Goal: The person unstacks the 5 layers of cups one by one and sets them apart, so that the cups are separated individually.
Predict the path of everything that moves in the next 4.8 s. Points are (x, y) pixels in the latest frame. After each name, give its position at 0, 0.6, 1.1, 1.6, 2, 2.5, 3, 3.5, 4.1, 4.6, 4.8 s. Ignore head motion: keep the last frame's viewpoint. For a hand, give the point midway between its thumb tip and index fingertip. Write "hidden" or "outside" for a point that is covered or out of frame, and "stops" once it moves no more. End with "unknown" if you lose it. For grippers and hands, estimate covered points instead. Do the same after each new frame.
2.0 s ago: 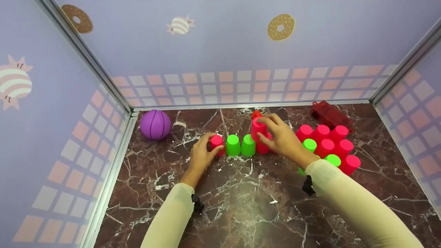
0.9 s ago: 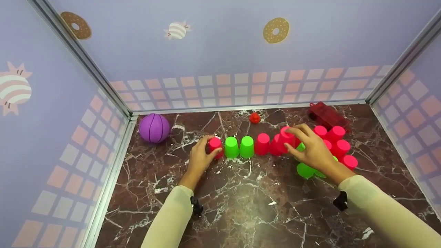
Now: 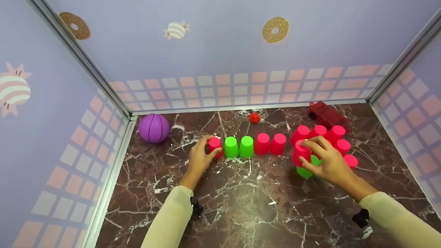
red plastic cup: (300, 153) (303, 163) (307, 171) (309, 179) (311, 183) stops
right hand: (297, 148) (300, 159) (306, 166) (309, 176) (311, 179) (312, 180) (310, 172) (297, 154) (278, 140) (274, 139) (274, 139)

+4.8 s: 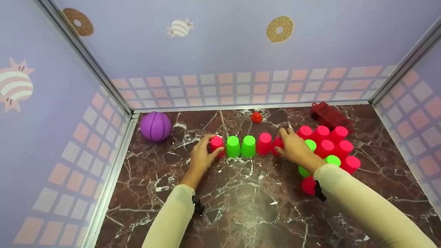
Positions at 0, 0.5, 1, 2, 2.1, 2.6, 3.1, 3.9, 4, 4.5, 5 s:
red plastic cup: (278, 145) (280, 142) (288, 138) (319, 146) (322, 149) (335, 162) (342, 172) (336, 182) stops
right hand: (276, 139) (278, 135) (283, 130) (315, 140) (318, 142) (333, 154) (337, 164) (330, 178) (330, 180) (330, 177) (324, 161)

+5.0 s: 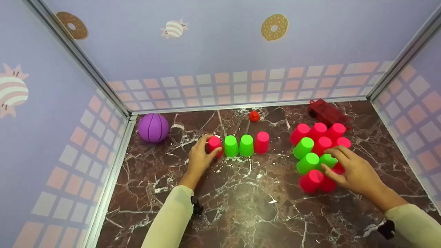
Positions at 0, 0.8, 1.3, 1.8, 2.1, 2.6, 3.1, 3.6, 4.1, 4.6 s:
red plastic cup: (261, 143) (261, 143) (261, 143) (260, 144) (259, 144) (267, 139) (277, 135) (277, 136) (277, 135) (280, 132)
right hand: (321, 158) (284, 139) (267, 136) (257, 137) (256, 138) (265, 132) (276, 127) (277, 127) (276, 125) (249, 133)

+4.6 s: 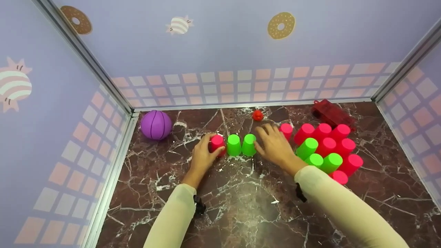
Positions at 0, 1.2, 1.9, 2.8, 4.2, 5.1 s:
green plastic cup: (249, 145) (263, 147) (285, 148) stops
right hand: (253, 133) (261, 141) (285, 142) (281, 138) (230, 142) (232, 140)

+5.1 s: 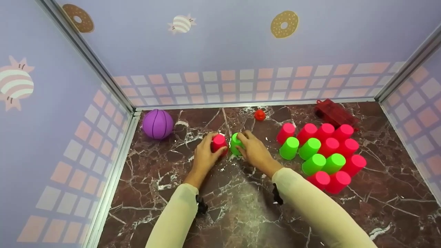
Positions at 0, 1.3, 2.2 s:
green plastic cup: (236, 144) (263, 134) (265, 131)
red plastic cup: (219, 144) (219, 143) (265, 150)
left hand: (220, 138) (220, 138) (264, 143)
right hand: (234, 140) (263, 128) (263, 128)

